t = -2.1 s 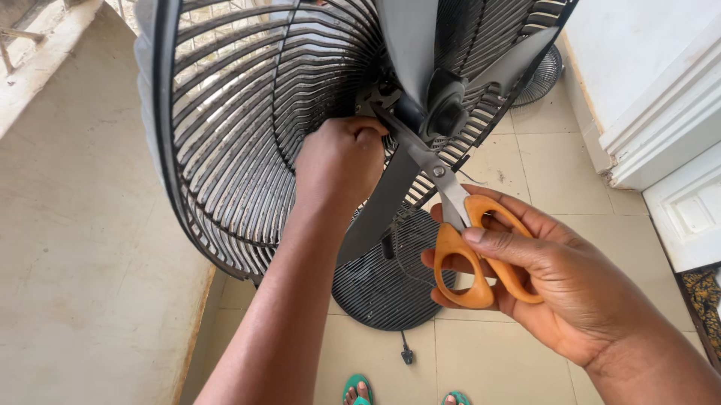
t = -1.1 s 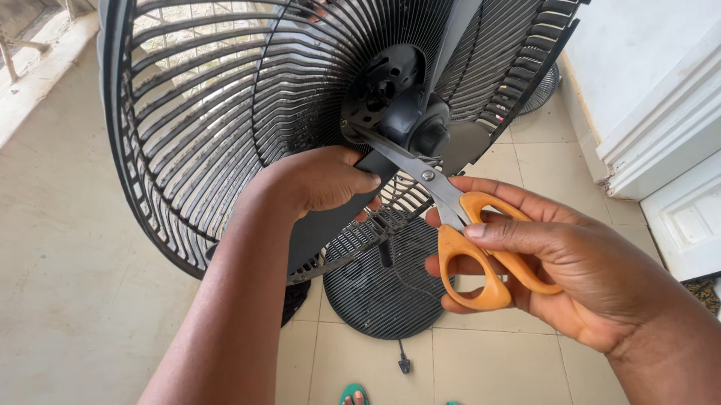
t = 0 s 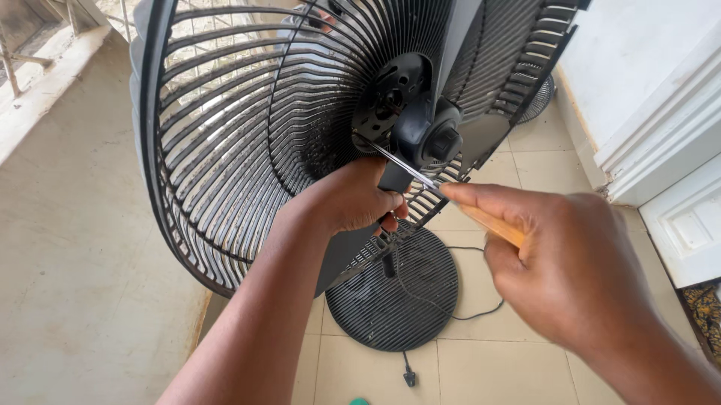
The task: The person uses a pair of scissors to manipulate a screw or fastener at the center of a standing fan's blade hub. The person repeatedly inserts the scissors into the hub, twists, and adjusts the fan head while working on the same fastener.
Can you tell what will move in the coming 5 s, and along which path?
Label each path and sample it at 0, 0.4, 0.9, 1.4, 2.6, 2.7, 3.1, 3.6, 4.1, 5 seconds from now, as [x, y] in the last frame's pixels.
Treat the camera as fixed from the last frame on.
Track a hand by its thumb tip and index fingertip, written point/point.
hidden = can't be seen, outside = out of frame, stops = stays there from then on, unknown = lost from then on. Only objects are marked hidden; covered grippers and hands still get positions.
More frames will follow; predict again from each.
orange-handled scissors: [448, 194] [448, 204] [472, 215] [460, 205] [454, 212] [459, 205] [461, 202] [461, 218] [480, 196] [454, 214]
black standing fan with exposed blades: [406, 121] [409, 118] [413, 117] [401, 107] [410, 107] [409, 110] [410, 108] [412, 107] [413, 107] [409, 112]
left hand: [400, 199]/[404, 178] [384, 133]/[408, 169] [389, 130]/[414, 177] [392, 131]/[417, 187] [396, 125]/[419, 186] [395, 128]/[422, 186] [394, 140]/[409, 175] [389, 134]/[413, 182] [401, 132]/[417, 182] [396, 135]/[419, 176]
right hand: [491, 248]/[461, 199] [467, 235]/[455, 196] [496, 238]/[478, 230] [474, 244]/[469, 203] [465, 253]/[475, 197] [467, 250]/[453, 177] [485, 236]/[461, 189] [508, 240]/[498, 229] [500, 229]/[505, 171] [458, 269]/[461, 207]

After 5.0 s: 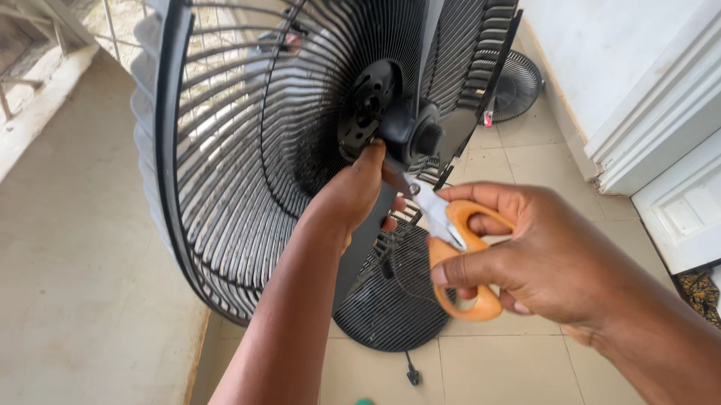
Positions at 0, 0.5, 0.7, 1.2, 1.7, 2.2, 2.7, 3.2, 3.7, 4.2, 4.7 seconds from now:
orange-handled scissors: [439, 219] [451, 213] [455, 215] [455, 220] [449, 210] [458, 228] [448, 224] [429, 226] [426, 254] [416, 190] [459, 227]
left hand: [377, 145]/[405, 183] [367, 144]/[395, 182] [366, 147]/[395, 186] [367, 150]/[392, 191] [374, 150]/[395, 195] [372, 151]/[397, 193] [386, 155]/[405, 212] [378, 180]/[378, 202] [369, 161]/[391, 200] [381, 159]/[386, 170] [374, 160]/[389, 206]
right hand: [447, 275]/[447, 212] [463, 263]/[456, 200] [515, 252]/[522, 155] [456, 253]/[489, 191] [444, 251]/[443, 179] [500, 191]/[420, 217] [458, 266]/[436, 219] [463, 282]/[420, 208] [454, 261]/[440, 246] [492, 244]/[432, 196] [488, 228]/[499, 221]

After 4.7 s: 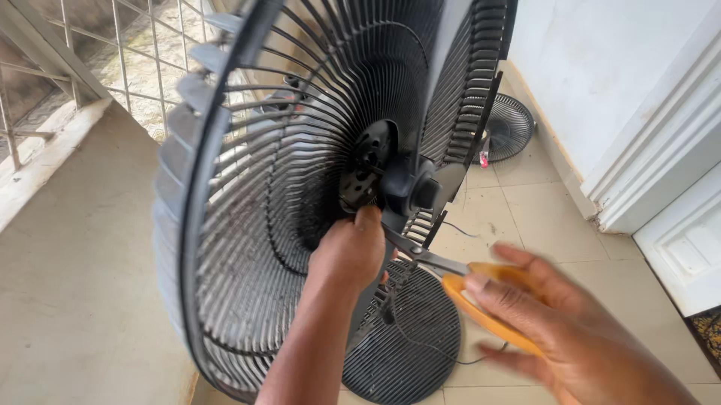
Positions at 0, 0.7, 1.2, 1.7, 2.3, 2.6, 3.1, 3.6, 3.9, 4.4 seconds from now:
orange-handled scissors: [456, 273] [426, 298] [434, 292] [404, 244] [437, 293] [452, 291] [412, 292] [380, 348] [372, 336] [399, 352]
left hand: [369, 208]/[385, 252] [358, 205]/[363, 234] [367, 199]/[361, 230] [366, 212]/[369, 221] [369, 200]/[359, 228] [372, 204]/[377, 224] [335, 209]/[379, 228] [327, 229]/[360, 246] [317, 218]/[359, 235] [369, 225]/[404, 249]
right hand: [483, 277]/[498, 266] [423, 334]/[428, 218] [437, 325]/[443, 269] [486, 307]/[437, 250] [459, 318]/[461, 286] [481, 320]/[480, 282] [435, 221]/[427, 222] [369, 201]/[370, 203] [375, 203]/[380, 199] [435, 245]/[430, 254]

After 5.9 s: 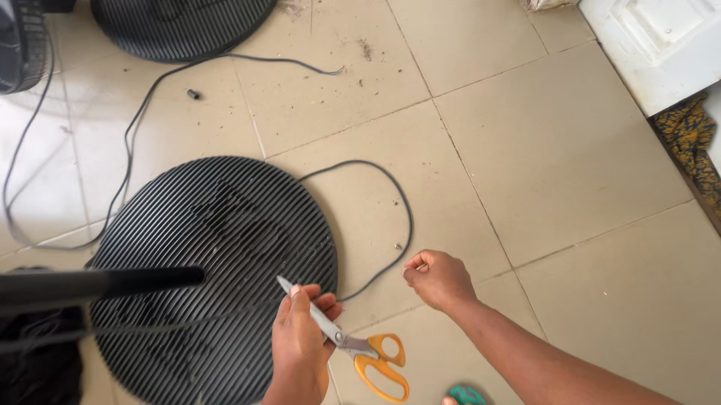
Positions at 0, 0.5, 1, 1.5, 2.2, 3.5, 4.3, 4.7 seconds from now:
orange-handled scissors: [351, 345] [343, 378] outside hidden hidden hidden hidden hidden
black standing fan with exposed blades: [169, 281] [169, 281] [169, 281] [169, 281] [169, 281] outside hidden hidden
left hand: [294, 292]/[318, 290] [285, 327]/[307, 325] outside unknown
right hand: [406, 273]/[410, 275] [400, 277]/[403, 270] outside unknown

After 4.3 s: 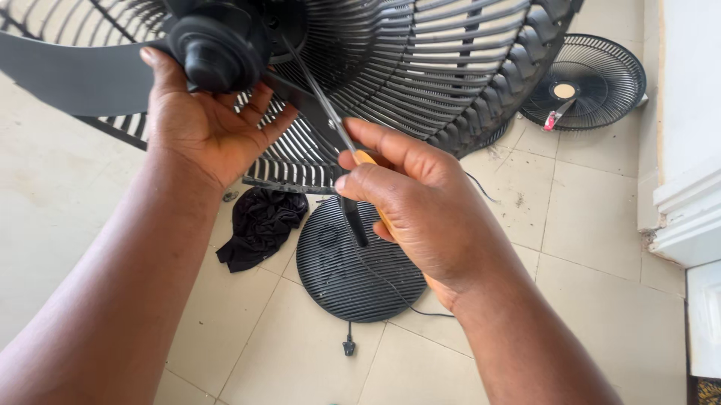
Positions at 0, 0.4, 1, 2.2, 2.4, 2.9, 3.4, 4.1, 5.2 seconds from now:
orange-handled scissors: [355, 152] [330, 147] [316, 155] [324, 159] [325, 155] [322, 162] [315, 160] [342, 157] [457, 367]
black standing fan with exposed blades: [242, 45] [241, 47] [250, 44] [253, 32] [251, 32] [260, 34] [270, 30] [313, 47] [325, 134]
left hand: [144, 53]/[236, 52] [139, 35]/[231, 42] [131, 12]/[228, 34] [127, 2]/[227, 28] [126, 3]/[226, 32] outside/[232, 27] outside/[232, 16] outside/[266, 35] [472, 332]/[478, 351]
right hand: [346, 178]/[349, 127] [325, 179]/[335, 131] [300, 164]/[314, 122] [317, 155]/[327, 127] [323, 157]/[330, 132] [318, 165]/[320, 138] [299, 183]/[321, 142] [337, 201]/[346, 135] [451, 358]/[437, 356]

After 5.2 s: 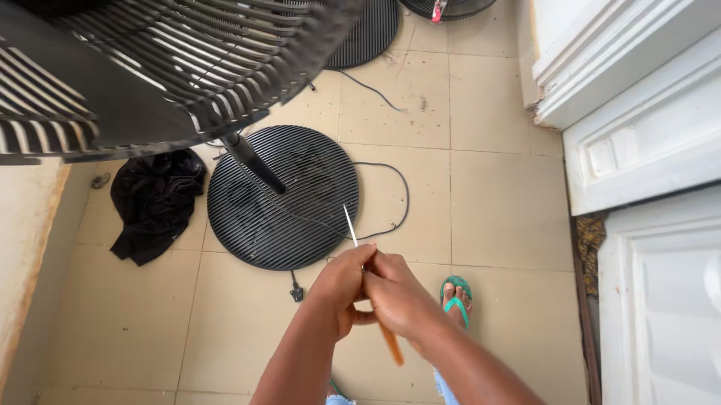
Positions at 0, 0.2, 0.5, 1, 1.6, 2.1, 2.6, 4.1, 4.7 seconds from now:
orange-handled scissors: [370, 281] [417, 267] [423, 242] [367, 237] [371, 233] [371, 220] [370, 184] outside [1, 228]
black standing fan with exposed blades: [146, 68] [146, 68] [146, 68] [146, 68] [146, 68] [146, 68] [146, 68] outside outside
left hand: [375, 245]/[386, 260] [408, 237]/[420, 242] [414, 218]/[421, 222] [365, 219]/[368, 222] [369, 216]/[373, 221] [369, 205]/[372, 208] [382, 173]/[380, 181] outside outside
right hand: [358, 275]/[347, 278] [439, 239]/[421, 236] [459, 220]/[452, 221] [397, 215]/[393, 212] [388, 210]/[387, 209] [438, 174]/[442, 166] [430, 161]/[423, 160] [213, 130]/[227, 95] [178, 68]/[180, 62]

